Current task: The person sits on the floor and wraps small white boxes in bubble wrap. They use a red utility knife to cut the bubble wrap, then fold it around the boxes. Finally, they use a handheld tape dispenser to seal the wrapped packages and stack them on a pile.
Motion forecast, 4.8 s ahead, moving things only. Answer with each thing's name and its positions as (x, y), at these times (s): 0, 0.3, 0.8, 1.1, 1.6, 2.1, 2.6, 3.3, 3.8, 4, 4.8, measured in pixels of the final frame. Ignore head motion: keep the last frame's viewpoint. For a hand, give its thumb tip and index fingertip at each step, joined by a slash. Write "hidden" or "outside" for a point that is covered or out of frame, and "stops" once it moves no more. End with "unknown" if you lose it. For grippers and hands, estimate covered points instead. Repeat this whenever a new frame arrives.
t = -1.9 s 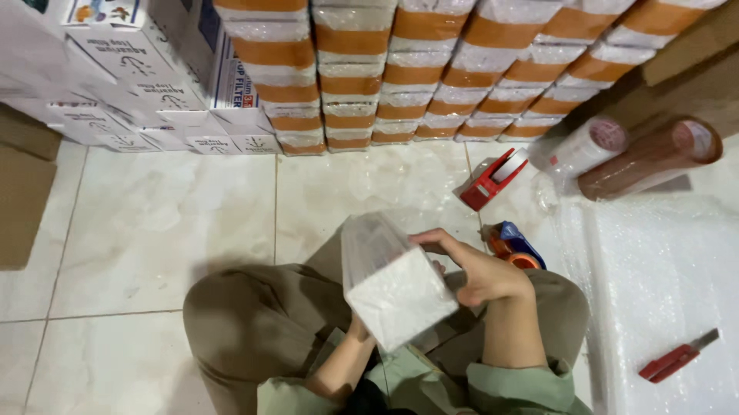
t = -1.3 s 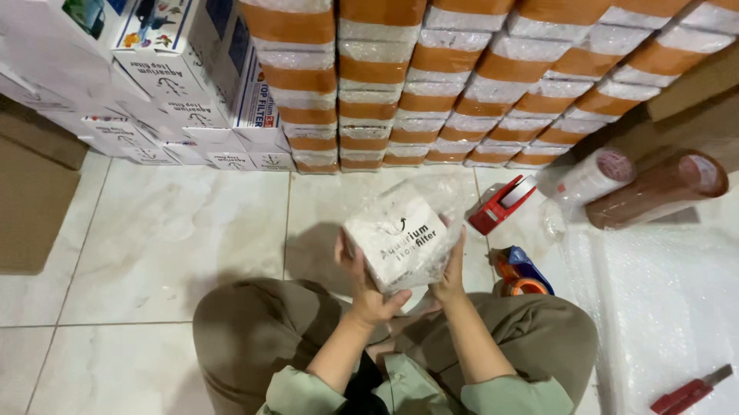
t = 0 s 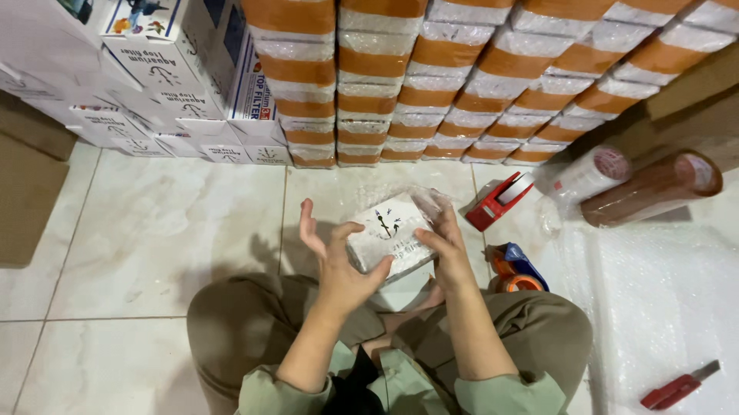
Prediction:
bubble-wrapped white box: (390, 239) (388, 243) (384, 234) (380, 232) (384, 239) (387, 243) (393, 238) (419, 263) (411, 262) (409, 258) (403, 256)
left hand: (392, 258)/(358, 228) (387, 249)/(365, 230) (398, 271)/(384, 245) (391, 251)/(387, 228) (383, 246)/(373, 220) (386, 237)/(403, 216) (390, 237)/(396, 223) (405, 269)/(435, 266) (398, 273)/(427, 266) (401, 271)/(426, 263) (397, 260)/(409, 271)
right hand: (418, 235)/(431, 194) (415, 231)/(422, 194) (418, 255)/(429, 231) (405, 227)/(407, 225) (407, 223)/(408, 196) (400, 237)/(391, 233) (399, 232)/(401, 237) (501, 202)/(492, 214) (441, 219)/(442, 219) (451, 201)/(447, 207) (428, 282)/(463, 282)

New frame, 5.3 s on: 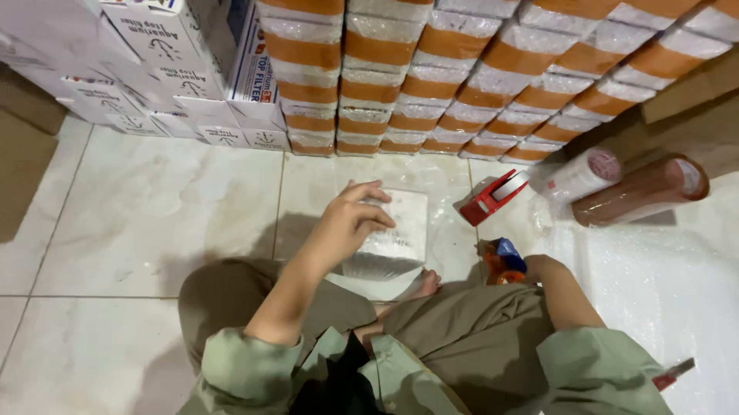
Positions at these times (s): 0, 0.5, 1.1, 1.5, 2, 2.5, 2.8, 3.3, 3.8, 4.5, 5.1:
bubble-wrapped white box: (388, 234) (396, 234) (374, 210) (330, 200) (301, 197) (373, 253) (313, 223) (245, 190) (267, 208) (344, 252) (331, 225)
blue and orange handheld tape dispenser: (505, 262) (496, 231) (444, 233) (389, 241) (383, 256) (463, 263) (409, 256) (298, 214) (359, 267) (431, 279) (392, 262)
left hand: (386, 226)/(389, 227) (401, 226)/(401, 221) (402, 267)/(420, 208) (317, 206)/(311, 147) (348, 239)/(353, 206) (404, 273)/(423, 223) (287, 221)/(303, 178) (248, 192)/(259, 179) (284, 231)/(287, 201) (358, 261)/(390, 221) (308, 227)/(339, 177)
right hand: (519, 287)/(527, 270) (505, 250)/(507, 217) (458, 267)/(434, 212) (397, 270)/(390, 228) (396, 283)/(384, 245) (481, 291)/(444, 235) (419, 288)/(398, 234) (308, 240)/(296, 192) (367, 285)/(353, 248) (440, 309)/(422, 241) (399, 294)/(383, 252)

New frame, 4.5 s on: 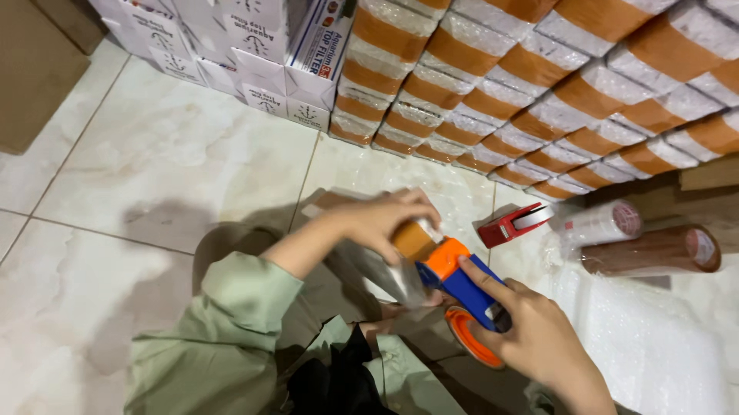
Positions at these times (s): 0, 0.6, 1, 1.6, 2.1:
bubble-wrapped white box: (381, 248) (375, 218) (344, 189) (377, 223) (379, 225)
blue and orange handheld tape dispenser: (465, 294) (423, 268) (463, 264) (477, 276) (498, 270)
left hand: (393, 259)/(433, 227) (353, 215)/(394, 172) (318, 194)/(323, 145) (306, 200)/(304, 168) (319, 200)/(344, 163)
right hand: (472, 325)/(465, 255) (425, 302)/(415, 256) (465, 279)/(465, 236) (489, 271)/(485, 247) (381, 263)/(410, 205)

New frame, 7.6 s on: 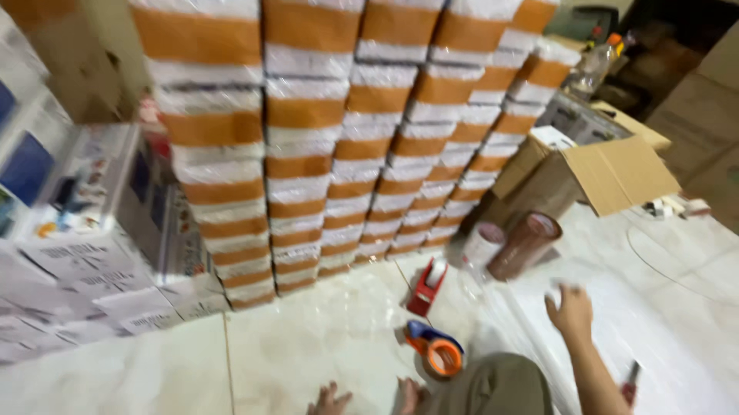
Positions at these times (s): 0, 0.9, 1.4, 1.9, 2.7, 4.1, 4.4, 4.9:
red utility knife: (629, 386) (635, 373) (635, 382) (589, 389) outside outside stops
clear bubble wrap sheet: (618, 346) (618, 346) (618, 346) (600, 344) (588, 350) (564, 313) (429, 310) (285, 346)
left hand: (348, 406)/(352, 391) (361, 393)/(355, 376) (601, 375)/(576, 327) (582, 351)/(560, 346) (578, 374)/(547, 349) (528, 327)/(506, 306) (394, 304)/(376, 286) outside/(229, 396)
right hand: (547, 295)/(556, 281) (605, 398)/(613, 392) (618, 412)/(622, 412) outside outside (594, 397)/(610, 353) (523, 403)/(500, 362) (364, 355)/(361, 329)

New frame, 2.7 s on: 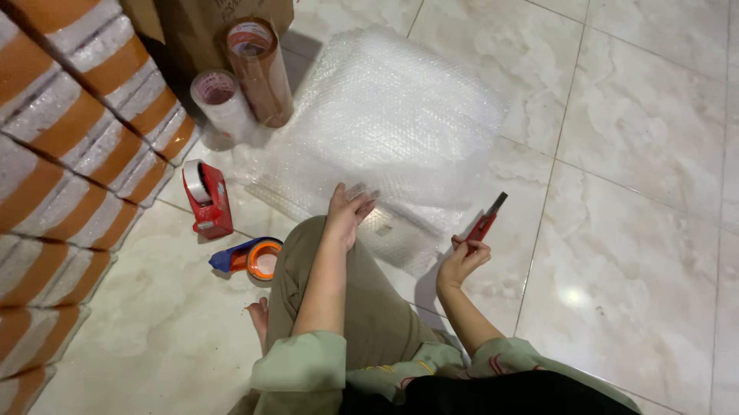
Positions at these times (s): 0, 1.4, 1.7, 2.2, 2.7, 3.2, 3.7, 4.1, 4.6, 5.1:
red utility knife: (483, 224) (437, 169) stops
clear bubble wrap sheet: (375, 150) (325, 145) (181, 276) (98, 414) outside (132, 403) (139, 401) (130, 406) (146, 375) (122, 392)
left hand: (367, 193)/(341, 183) (288, 202)/(264, 191) (137, 306)/(106, 298) outside outside outside outside outside outside outside
right hand: (466, 244)/(471, 245) (378, 214)/(374, 159) (313, 292)/(277, 270) (198, 330)/(180, 307) (191, 363)/(132, 332) (184, 320)/(147, 318) (188, 319)/(188, 291) (132, 331)/(112, 291) (265, 284)/(218, 242) (181, 272)/(155, 246)

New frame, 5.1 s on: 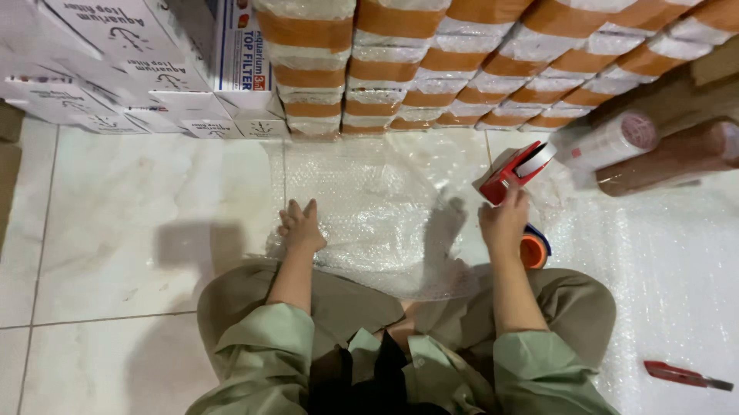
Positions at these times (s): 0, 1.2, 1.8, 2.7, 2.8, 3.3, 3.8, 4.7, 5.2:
clear bubble wrap sheet: (381, 213) (375, 218) (363, 216) (363, 194) (358, 200) stops
white aquarium filter box: (242, 60) (242, 60) (242, 60) (235, 66) (235, 69) (196, 71) (231, 75) (225, 185) (376, 203)
left hand: (318, 245)/(311, 203) (327, 246)/(318, 205) (335, 224)/(317, 198) (351, 193)/(344, 185) (338, 181)/(333, 174) (210, 161)/(205, 161) (167, 117)/(165, 92) (162, 149)/(187, 139) (253, 192)/(286, 179)
right hand: (487, 205)/(509, 179) (454, 165)/(456, 148) (295, 157)/(282, 149) (247, 141)/(205, 125) (248, 145)/(203, 130) (182, 137)/(169, 99) (236, 155)/(204, 140) (255, 265)/(213, 262) (454, 251)/(484, 180)

